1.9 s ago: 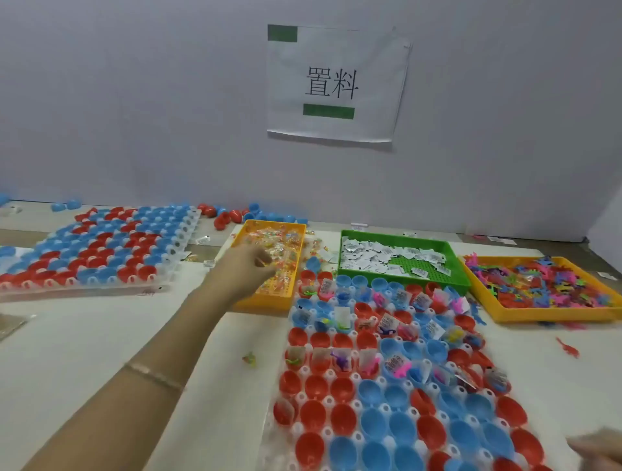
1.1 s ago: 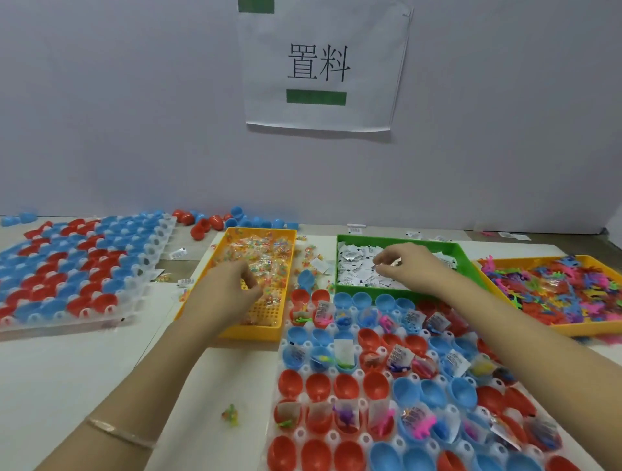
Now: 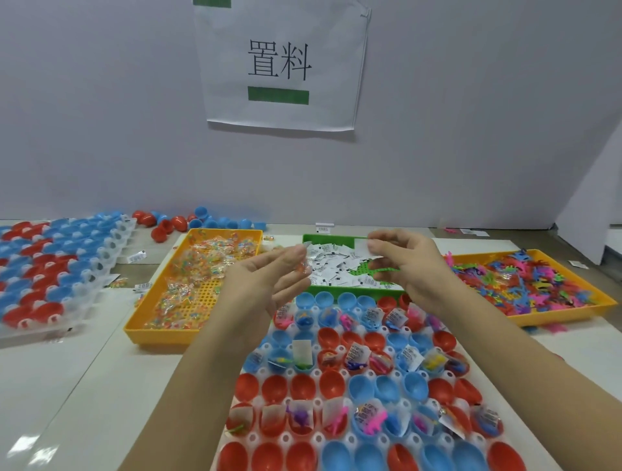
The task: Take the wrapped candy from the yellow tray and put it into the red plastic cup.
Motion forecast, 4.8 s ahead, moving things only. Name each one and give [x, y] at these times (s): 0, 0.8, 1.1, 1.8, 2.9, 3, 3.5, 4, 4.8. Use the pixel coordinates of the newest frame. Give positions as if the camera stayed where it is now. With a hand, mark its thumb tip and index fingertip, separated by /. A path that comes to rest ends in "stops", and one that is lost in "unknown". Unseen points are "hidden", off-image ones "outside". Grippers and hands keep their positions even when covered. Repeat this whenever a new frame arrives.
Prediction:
white paper label: [365, 249] [333, 266] [332, 275] [328, 275] [357, 423] [359, 432] [306, 396] [271, 422] hidden
small orange toy: hidden hidden hidden hidden [363, 454] [359, 460] [308, 386] [254, 422] hidden
clear wrapped candy: [302, 264] [327, 263] hidden hidden hidden hidden hidden hidden hidden
left hand: [300, 247]/[297, 249] [342, 276]/[340, 257] [328, 287]/[331, 266] [325, 291]/[331, 270] outside/[367, 404] outside/[373, 414] [305, 403]/[312, 364] [239, 448]/[229, 420] outside
right hand: [366, 245]/[366, 239] [332, 268]/[331, 251] [379, 236]/[381, 216] [479, 306]/[479, 306] [368, 447]/[381, 460] [362, 446]/[376, 454] [303, 370]/[317, 356] [262, 414]/[263, 400] outside

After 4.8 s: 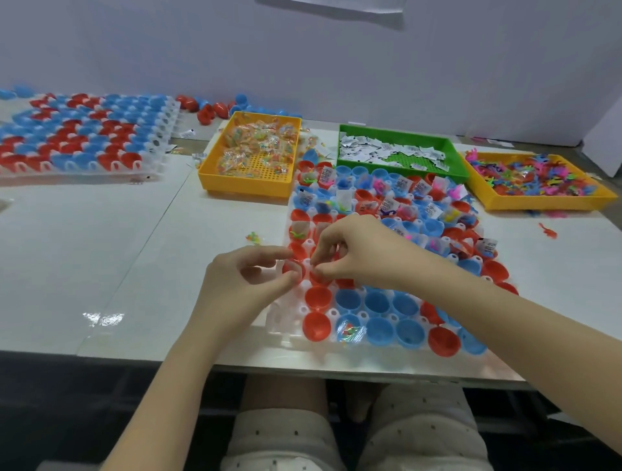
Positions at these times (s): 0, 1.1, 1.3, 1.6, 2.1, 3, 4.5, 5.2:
white paper label: hidden hidden hidden hidden [391, 150] [407, 111] [415, 113] [433, 118]
left hand: [299, 273]/[297, 255] [263, 166]/[258, 168] [262, 158]/[254, 143] [277, 144]/[264, 127] [259, 98]/[252, 90] [390, 119]/[399, 109] [406, 121]/[411, 107] [435, 116]/[429, 104]
right hand: [312, 266]/[311, 267] [384, 130]/[383, 130] [387, 127]/[386, 127] [379, 153]/[377, 142] [393, 150]/[395, 150] [417, 100]/[407, 78] [492, 192]/[491, 188] [441, 107]/[437, 77]

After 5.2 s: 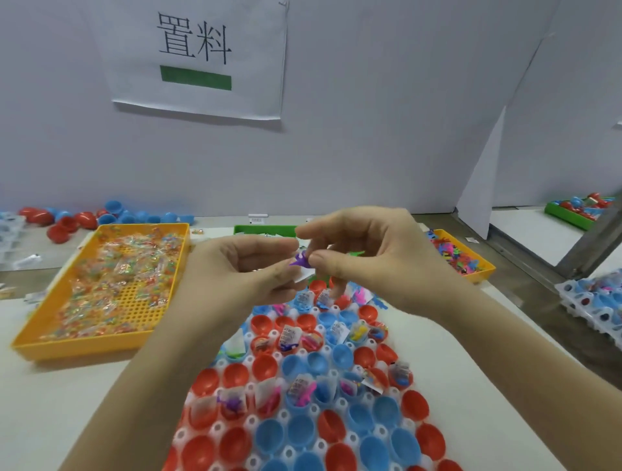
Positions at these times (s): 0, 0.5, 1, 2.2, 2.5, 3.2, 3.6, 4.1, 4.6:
white paper label: [304, 270] [307, 285] [275, 295] outside stops
small purple toy: [301, 259] [297, 274] [270, 287] outside stops
white paper label: hidden hidden hidden hidden hidden hidden hidden [292, 252] [272, 233]
left hand: [304, 270]/[301, 244] [291, 289]/[309, 255] [258, 300]/[268, 265] outside [94, 443]/[90, 429] [151, 268]/[140, 246] [119, 265]/[128, 235] [99, 239]/[103, 241] [212, 257]/[208, 242]
right hand: [310, 258]/[296, 232] [306, 271]/[283, 191] [271, 286]/[270, 252] outside outside/[225, 451] [261, 253]/[256, 249] [272, 273]/[274, 263] [298, 251]/[296, 246] [277, 224]/[272, 222]

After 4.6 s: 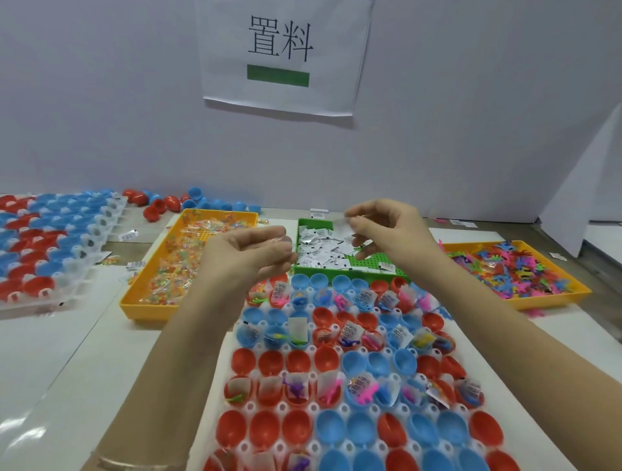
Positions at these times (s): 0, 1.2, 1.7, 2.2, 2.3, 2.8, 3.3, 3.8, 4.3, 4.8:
white paper label: [343, 228] [310, 248] [307, 251] [349, 266] [363, 270] [357, 323] [307, 410] [315, 451] hidden hidden
small red-orange toy: hidden hidden [473, 294] [413, 251] [385, 262] [354, 310] [301, 397] [313, 439] [337, 461] outside
left hand: [289, 246]/[283, 232] [308, 257]/[315, 239] [295, 256]/[297, 236] [342, 283]/[354, 258] [358, 286]/[369, 260] [358, 330]/[364, 293] [300, 403]/[316, 380] [306, 458]/[277, 365] [235, 431]/[217, 395] [205, 358]/[198, 330]
right hand: [349, 220]/[345, 217] [463, 295]/[463, 284] [472, 291]/[473, 287] [431, 245]/[426, 221] [401, 257]/[396, 229] [359, 302]/[369, 269] [310, 407]/[309, 383] [316, 444]/[317, 430] [338, 450]/[337, 452] outside/[329, 442]

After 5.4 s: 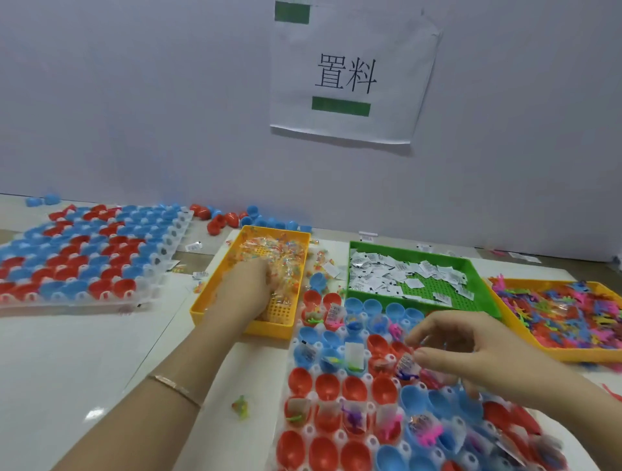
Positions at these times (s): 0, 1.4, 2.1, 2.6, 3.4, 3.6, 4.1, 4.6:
printed paper label: hidden [407, 275] [378, 276] [383, 281] [378, 278] [382, 273] [386, 275] [413, 286]
small blue toy: hidden hidden hidden hidden hidden hidden [541, 290] [418, 297]
left hand: [268, 277]/[266, 275] [274, 254]/[269, 244] [370, 261]/[384, 268] [381, 284]/[385, 280] [374, 277]/[383, 271] [382, 274]/[382, 268] [383, 276]/[384, 269] [419, 293]/[421, 289]
right hand: [408, 357]/[405, 348] [401, 270]/[403, 270] [378, 272]/[376, 265] [418, 257]/[418, 249] [544, 324]/[544, 327] [550, 305]/[553, 306] [537, 286]/[536, 271] [414, 289]/[410, 272]

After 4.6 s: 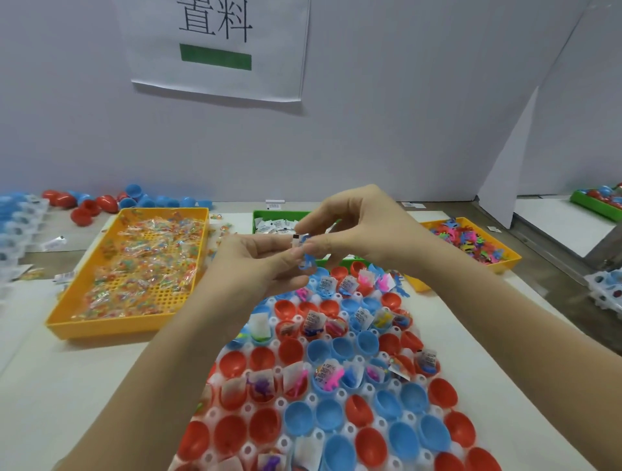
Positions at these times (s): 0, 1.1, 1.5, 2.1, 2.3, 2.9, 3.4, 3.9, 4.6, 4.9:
printed paper label: [300, 245] [288, 360] hidden hidden hidden hidden [343, 442] [343, 442] hidden hidden
small blue toy: [306, 255] [295, 356] hidden hidden hidden hidden [341, 452] [341, 452] hidden hidden
left hand: [305, 251]/[311, 247] [301, 372]/[261, 279] unknown
right hand: [301, 248]/[296, 231] [295, 367]/[284, 351] unknown

